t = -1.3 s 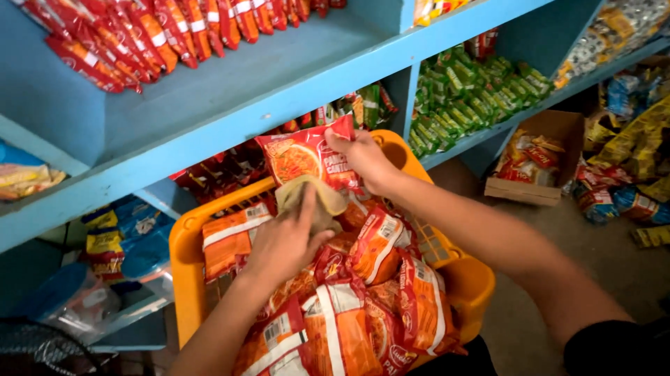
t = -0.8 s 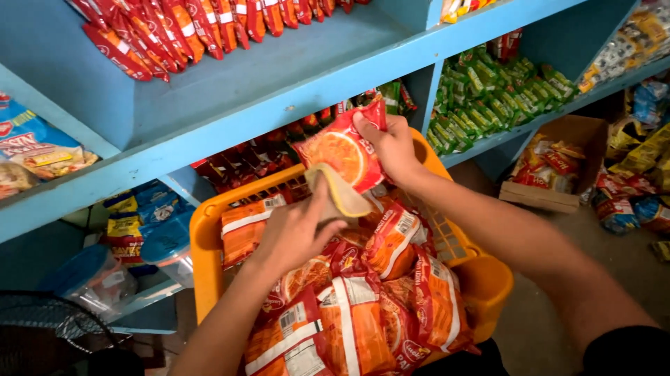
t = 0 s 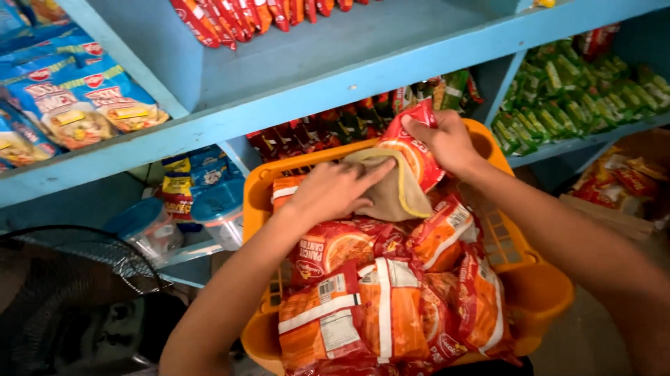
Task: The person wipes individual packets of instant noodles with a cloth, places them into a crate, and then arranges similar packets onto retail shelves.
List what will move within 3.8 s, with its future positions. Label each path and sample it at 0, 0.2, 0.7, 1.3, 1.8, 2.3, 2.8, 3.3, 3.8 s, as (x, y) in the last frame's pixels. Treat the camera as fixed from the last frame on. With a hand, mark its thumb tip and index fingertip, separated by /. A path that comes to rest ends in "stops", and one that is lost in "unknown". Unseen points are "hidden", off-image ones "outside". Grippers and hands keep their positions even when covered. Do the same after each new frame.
red Pancit Canton noodle packet: (412, 149) (409, 150) (403, 159) (396, 164) (401, 157) (417, 133) (392, 140) (392, 167) (390, 168)
beige cloth with yellow trim: (390, 185) (383, 185) (378, 191) (372, 195) (380, 186) (380, 147) (363, 137) (351, 152) (363, 180)
left hand: (370, 206)/(392, 159) (367, 204)/(380, 159) (357, 201)/(371, 161) (340, 198)/(358, 169) (365, 202)/(377, 175) (395, 197)/(397, 128) (410, 177)/(367, 119) (380, 155)/(356, 116) (365, 159)/(357, 151)
right hand: (406, 120)/(406, 137) (405, 121)/(403, 136) (395, 129)/(391, 142) (392, 134)/(392, 147) (394, 130)/(390, 142) (415, 111)/(407, 129) (404, 115)/(394, 127) (391, 139)/(384, 151) (386, 144)/(385, 142)

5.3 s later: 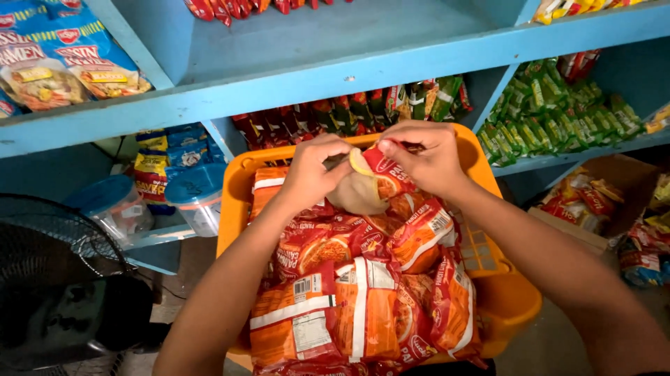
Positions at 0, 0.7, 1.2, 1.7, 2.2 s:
red Pancit Canton noodle packet: (385, 172) (379, 146) (379, 181) (381, 168) (380, 168)
beige cloth with yellow trim: (356, 186) (343, 176) (358, 189) (358, 182) (354, 183)
left hand: (354, 163)/(354, 152) (324, 147)/(328, 137) (357, 171)/(355, 163) (354, 168)/(349, 155) (358, 164)/(348, 165)
right hand: (381, 144)/(380, 141) (413, 112)/(407, 107) (363, 205)/(359, 165) (369, 192)/(360, 141) (362, 189)/(357, 162)

